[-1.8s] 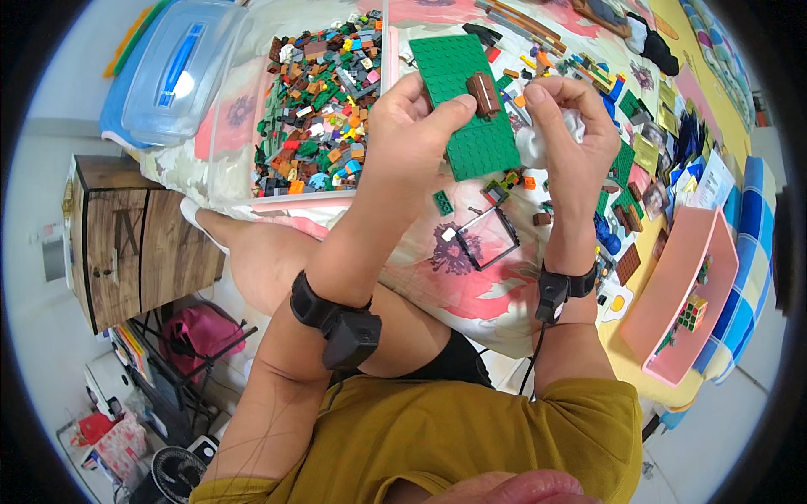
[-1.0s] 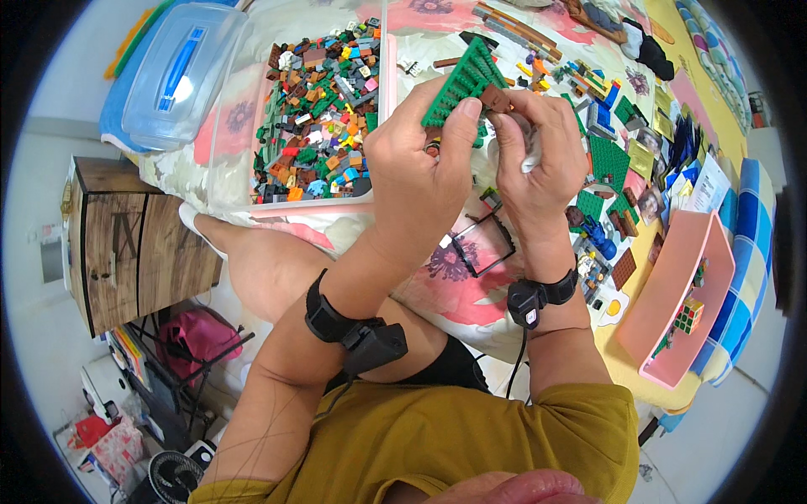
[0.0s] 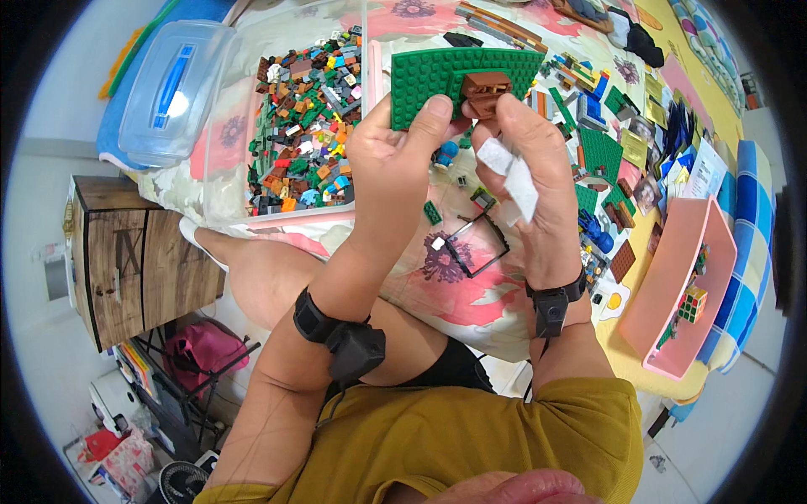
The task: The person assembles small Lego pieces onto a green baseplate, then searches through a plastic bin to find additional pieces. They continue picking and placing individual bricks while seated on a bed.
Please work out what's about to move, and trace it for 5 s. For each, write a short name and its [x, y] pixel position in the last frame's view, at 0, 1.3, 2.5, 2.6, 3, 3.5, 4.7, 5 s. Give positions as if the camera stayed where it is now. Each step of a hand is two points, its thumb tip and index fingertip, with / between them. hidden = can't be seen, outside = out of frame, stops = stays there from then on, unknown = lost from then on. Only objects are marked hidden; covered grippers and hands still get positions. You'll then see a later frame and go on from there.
green Lego baseplate: [462, 82] [450, 84] [464, 94] stops
brown Lego treasure chest: [485, 93] [473, 94] [469, 94] [471, 95] [468, 98] [464, 94] [481, 111] [487, 116]
white wipe: [509, 174] [504, 176] [516, 167] [510, 166] [503, 165] [535, 169] [580, 211] [561, 201]
left hand: [443, 102]/[452, 89] [432, 96]/[444, 81] [422, 97]/[440, 80] [423, 98]/[444, 82] [423, 98]/[444, 87] [422, 96]/[438, 76] [440, 99]/[448, 87] [451, 105]/[448, 86]
right hand: [517, 98]/[480, 115] [505, 109]/[492, 95] [526, 108]/[519, 91] [516, 109]/[512, 94] [502, 114]/[500, 98] [543, 113]/[544, 96] [644, 136]/[606, 169] [609, 114]/[574, 159]

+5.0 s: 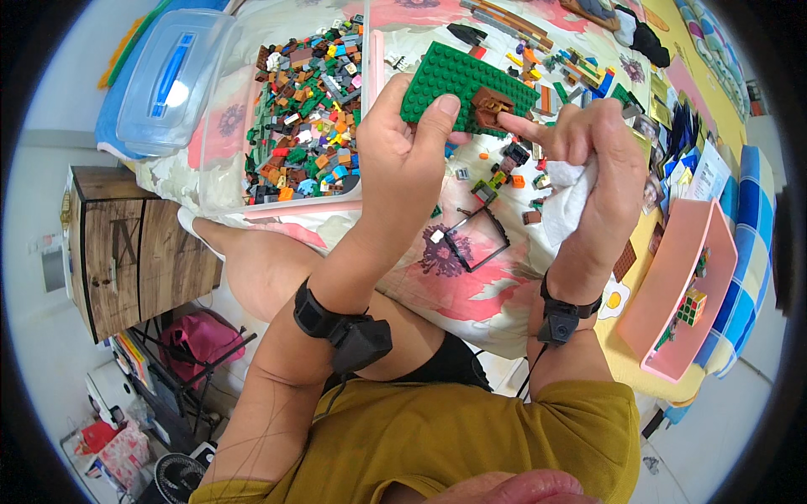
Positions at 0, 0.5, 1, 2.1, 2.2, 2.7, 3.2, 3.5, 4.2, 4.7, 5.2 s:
green Lego baseplate: [467, 88] [460, 85] [458, 86] [477, 98] [475, 98] [481, 102] [453, 90] [444, 91] [442, 89] [449, 89] [438, 85]
brown Lego treasure chest: [490, 107] [486, 103] [481, 103] [473, 92] [471, 90] [470, 92] [452, 105] [445, 106] [436, 104] [446, 96] [438, 95]
white wipe: [566, 197] [545, 195] [543, 181] [560, 159] [557, 160] [556, 165] [540, 148] [537, 153] [518, 168] [524, 149] [525, 147]
left hand: [454, 95]/[451, 76] [452, 98]/[450, 85] [446, 95]/[445, 83] [426, 87]/[455, 75] [424, 88]/[453, 75] [428, 95]/[458, 79] [438, 98]/[427, 65] [440, 105]/[434, 66] [431, 110]/[403, 63] [435, 96]/[414, 57] [441, 101]/[397, 53]
right hand: [618, 109]/[580, 154] [589, 107]/[548, 142] [595, 97]/[554, 140] [599, 92]/[577, 97] [594, 97]/[572, 105] [578, 84]/[565, 74] [502, 102]/[513, 82] [492, 106]/[503, 84] [473, 118]/[486, 96] [497, 98]/[504, 87] [485, 103]/[495, 86]

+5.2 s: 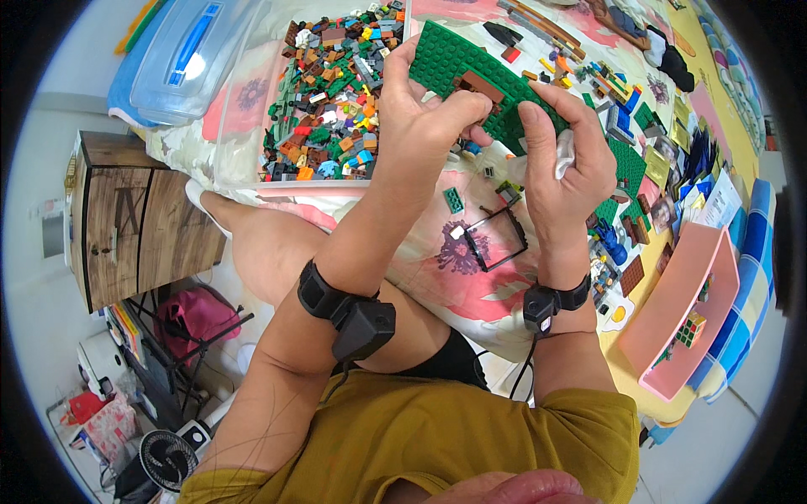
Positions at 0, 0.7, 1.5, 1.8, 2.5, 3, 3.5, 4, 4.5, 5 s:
green Lego baseplate: [485, 81] [490, 85] [495, 77] [512, 69] [486, 91] [473, 67] stops
brown Lego treasure chest: [479, 91] [473, 102] [468, 92] [476, 94] [420, 67] [486, 97] [492, 98] [493, 96] [496, 107] [488, 89]
white wipe: [561, 154] [563, 162] [544, 155] [559, 161] [519, 141] [517, 162] [524, 159] [521, 160] [524, 160] [541, 157]
left hand: [484, 96]/[439, 43] [472, 96]/[444, 54] [467, 95]/[449, 34] [478, 89]/[459, 21] [416, 80]/[443, 47] [478, 90]/[488, 74] [466, 81]/[498, 87] [463, 80]/[497, 83] [468, 93]/[506, 82] [483, 104]/[496, 69]
right hand: [527, 105]/[538, 90] [527, 110]/[538, 92] [550, 90]/[550, 82] [577, 99]/[584, 86] [521, 92]/[521, 88] [502, 109]/[506, 79] [519, 100]/[516, 85] [520, 102]/[519, 88] [523, 109]/[522, 93] [509, 120]/[506, 95]

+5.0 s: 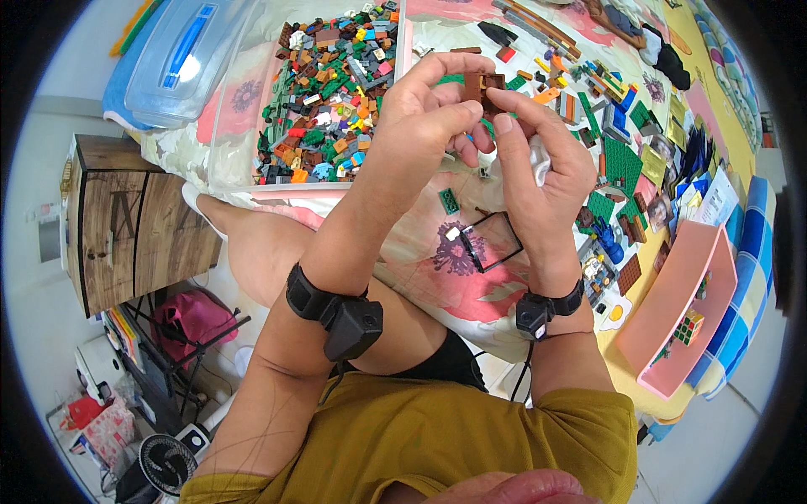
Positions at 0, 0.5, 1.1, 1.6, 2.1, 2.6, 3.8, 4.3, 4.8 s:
brown Lego treasure chest: [483, 89] [486, 85] [481, 86] [491, 93] [499, 89] [493, 113] stops
white wipe: [536, 157] [537, 162] [536, 161] [542, 152] [536, 138] [535, 117] [556, 133] [547, 126] [523, 99]
left hand: [477, 105]/[490, 69] [485, 105]/[495, 66] [478, 95]/[492, 63] [482, 93]/[504, 74] [508, 107]/[505, 79] [332, 67]/[339, 63] [364, 143]/[372, 133] [360, 134]/[362, 134] [408, 74]/[421, 59]
right hand: [504, 120]/[501, 95] [507, 120]/[502, 91] [498, 114]/[504, 94] [496, 113]/[515, 93] [502, 110]/[509, 97] [501, 102]/[519, 87] [562, 80]/[540, 82] [571, 74]/[531, 80] [534, 99]/[517, 65]

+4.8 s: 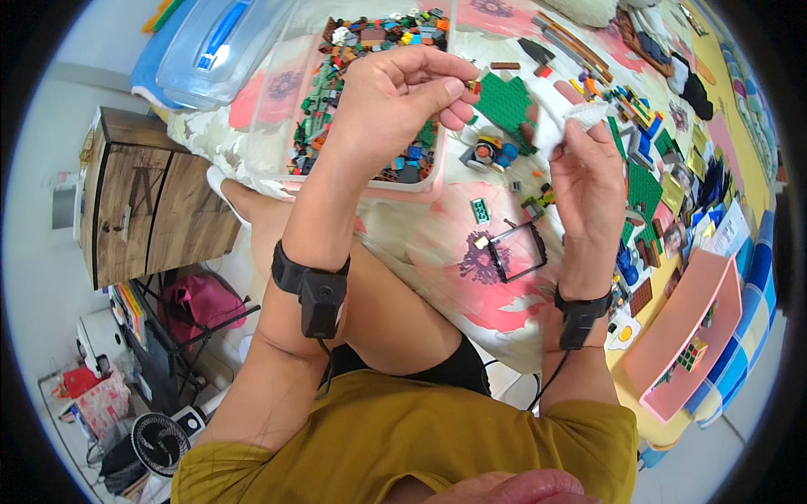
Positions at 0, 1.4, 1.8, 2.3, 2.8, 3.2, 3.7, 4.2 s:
white wipe: [561, 120] [527, 133] [524, 131] [526, 126] [538, 120] [534, 118] [552, 127] [552, 130]
small brown Lego stick piece: [473, 87] [444, 200] stops
red, white and yellow Lego piece: hidden hidden hidden hidden hidden [451, 73] [528, 145] [520, 142]
left hand: [460, 84]/[471, 71] [352, 79]/[353, 72] [370, 130]/[363, 124] [385, 139]/[363, 123] [382, 74]/[374, 72] [449, 97]/[433, 89] [520, 166]/[512, 150] [519, 152]/[520, 130]
right hand: [572, 121]/[557, 87] [527, 136]/[528, 130] [522, 135]/[525, 127] [522, 133]/[525, 125] [531, 123]/[530, 114] [537, 126]/[528, 103] [552, 127]/[538, 116] [543, 123]/[523, 119]

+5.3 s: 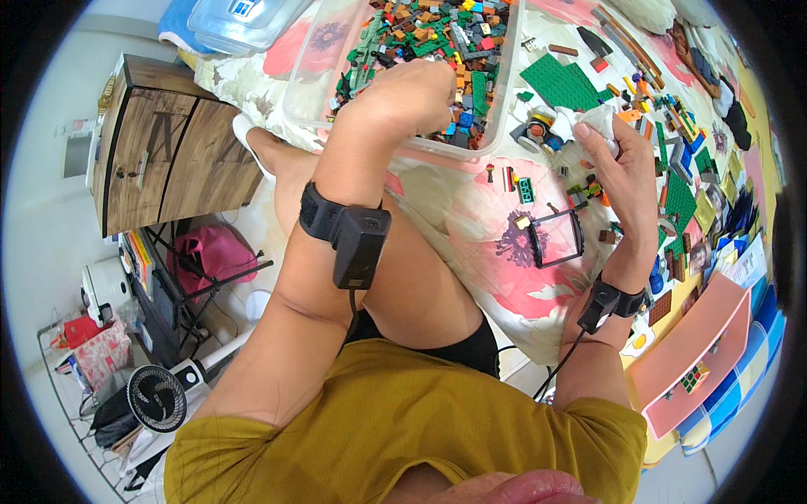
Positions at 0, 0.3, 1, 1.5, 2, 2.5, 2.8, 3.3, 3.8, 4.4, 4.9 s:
white wipe: [593, 126] [594, 121] [614, 115] [605, 163] [612, 158] [576, 129] [572, 144] [579, 131] [582, 121] [585, 118] [568, 113]
left hand: [435, 117]/[437, 101] [430, 115]/[438, 102] [453, 100]/[440, 92] [583, 127]/[579, 125] [595, 129]/[584, 117] [506, 29]/[505, 27] [456, 68]/[460, 62] [476, 122]/[483, 101] [473, 120]/[469, 118] [474, 120]/[475, 119] [468, 117]/[471, 110]
right hand: [580, 127]/[582, 133] [582, 122]/[581, 127] [606, 108]/[600, 110] [565, 155]/[595, 126] [591, 149]/[604, 118] [571, 137]/[578, 130] [570, 150]/[585, 147] [575, 140]/[584, 127] [580, 129]/[585, 118] [583, 132]/[587, 113] [569, 138]/[582, 121]

